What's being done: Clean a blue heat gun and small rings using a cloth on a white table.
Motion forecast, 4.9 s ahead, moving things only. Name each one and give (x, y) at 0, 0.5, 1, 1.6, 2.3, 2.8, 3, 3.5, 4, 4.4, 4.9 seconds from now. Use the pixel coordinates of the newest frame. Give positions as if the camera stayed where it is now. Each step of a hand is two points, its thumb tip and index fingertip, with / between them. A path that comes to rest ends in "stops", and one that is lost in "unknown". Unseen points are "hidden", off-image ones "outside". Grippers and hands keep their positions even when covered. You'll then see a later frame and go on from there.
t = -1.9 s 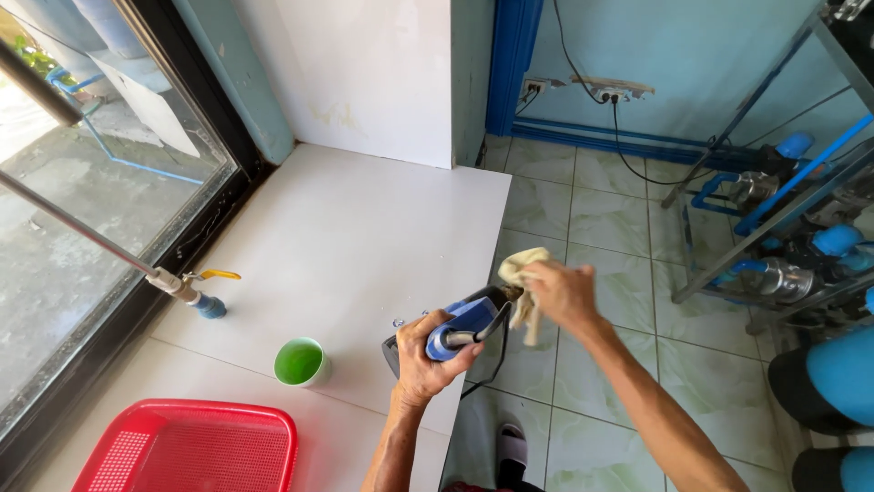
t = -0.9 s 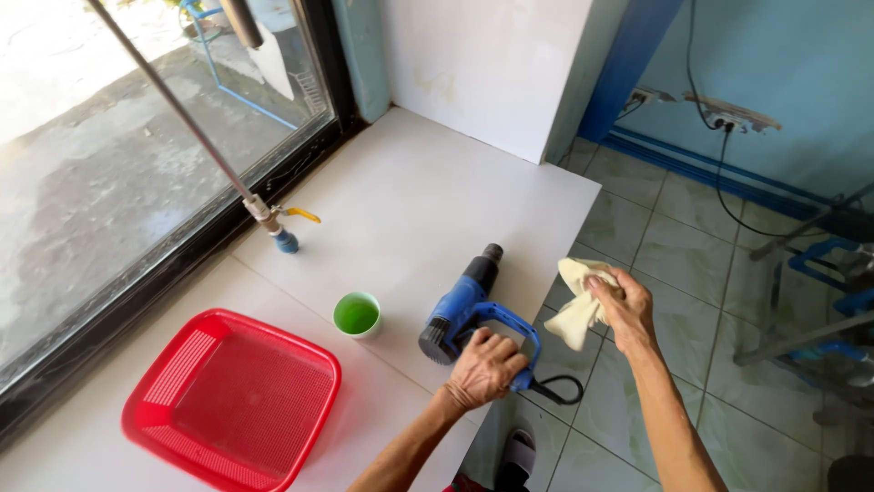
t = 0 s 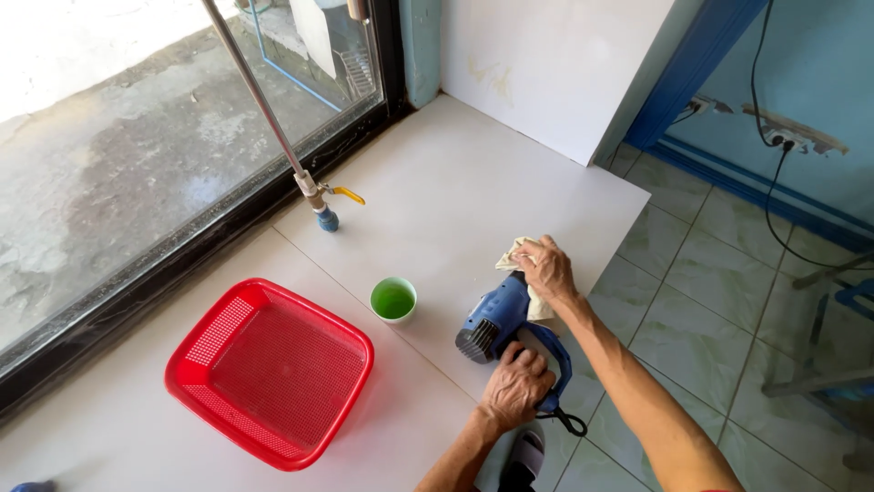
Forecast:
blue heat gun: (503, 317) (502, 324) (502, 325) (505, 315) (509, 311) (519, 321) (510, 311) (530, 310) (604, 313) (590, 293) (504, 298)
cream cloth: (520, 271) (508, 282) (475, 300) (540, 301) (557, 377) (610, 427) (586, 408) (580, 412) (636, 460) (647, 462) (595, 455)
left hand: (535, 397)/(543, 386) (531, 404)/(543, 386) (528, 404)/(544, 383) (529, 405)/(542, 391) (526, 407)/(546, 378) (524, 402)/(546, 377) (524, 387)/(516, 366) (545, 379)/(506, 356) (597, 432)/(583, 389) outside/(576, 482) (277, 424)/(223, 456)
right hand: (515, 255)/(519, 252) (504, 293)/(504, 281) (473, 315)/(475, 312) (541, 292)/(544, 286) (567, 369)/(561, 365) (598, 385)/(601, 374) (563, 361)/(571, 354) (562, 373)/(560, 376) (625, 393)/(620, 385) (631, 392)/(623, 385) (570, 385)/(561, 382)

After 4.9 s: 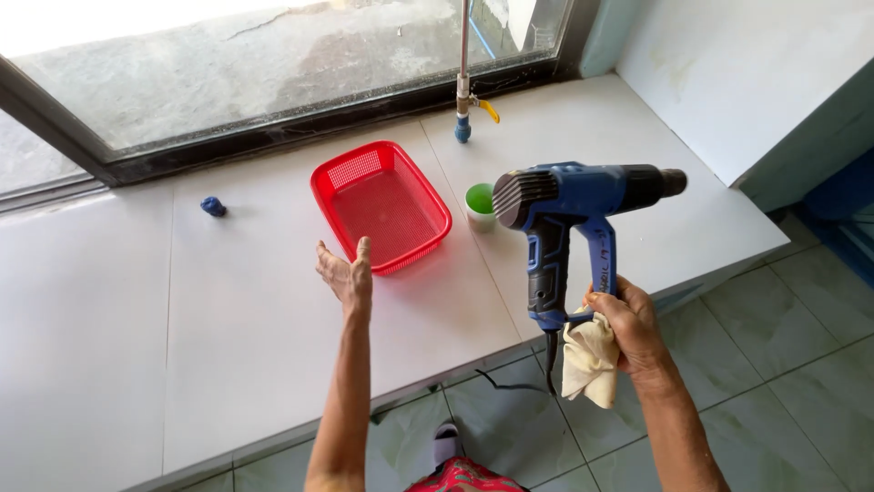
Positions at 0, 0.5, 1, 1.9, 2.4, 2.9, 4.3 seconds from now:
blue heat gun: (574, 202) (485, 208) (404, 232) (613, 188) (671, 194) (672, 189) (654, 190)
cream cloth: (590, 359) (561, 318) (494, 295) (642, 310) (681, 295) (667, 280) (541, 243)
red plastic basket: (381, 206) (409, 238) (412, 242) (356, 205) stops
green cup: (479, 205) (479, 205) (479, 205) (529, 241) (509, 171) stops
left hand: (364, 242)/(323, 242) (359, 256)/(352, 224) (364, 252)/(355, 230) (526, 268)/(527, 216) (530, 185)/(496, 165) (523, 195)/(489, 170) (522, 270)/(536, 253)
right hand: (597, 296)/(589, 293) (536, 263)/(536, 265) (465, 262)/(468, 266) (644, 254)/(641, 255) (689, 250)/(686, 255) (679, 239)/(677, 243) (591, 216)/(565, 204)

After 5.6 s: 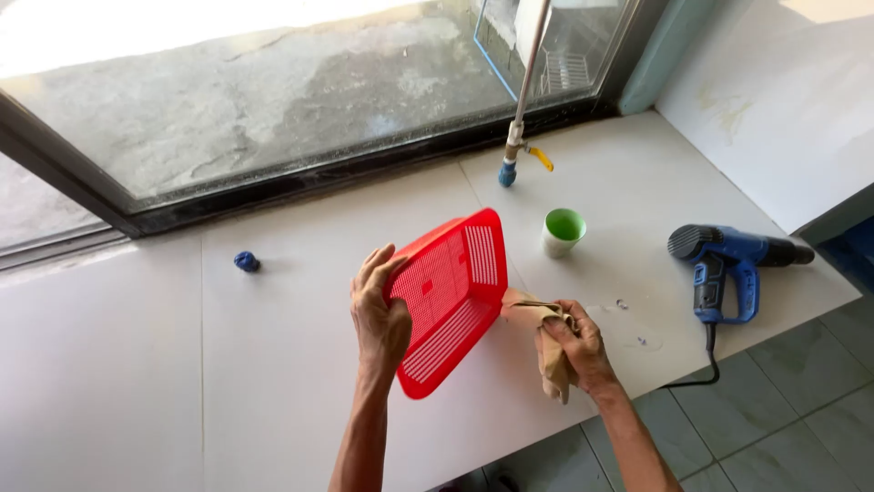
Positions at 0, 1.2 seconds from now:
cream cloth: (549, 348) (515, 248)
left hand: (387, 307)/(404, 259) (397, 338)/(422, 287)
right hand: (546, 321)/(544, 310) (524, 227)/(523, 218)

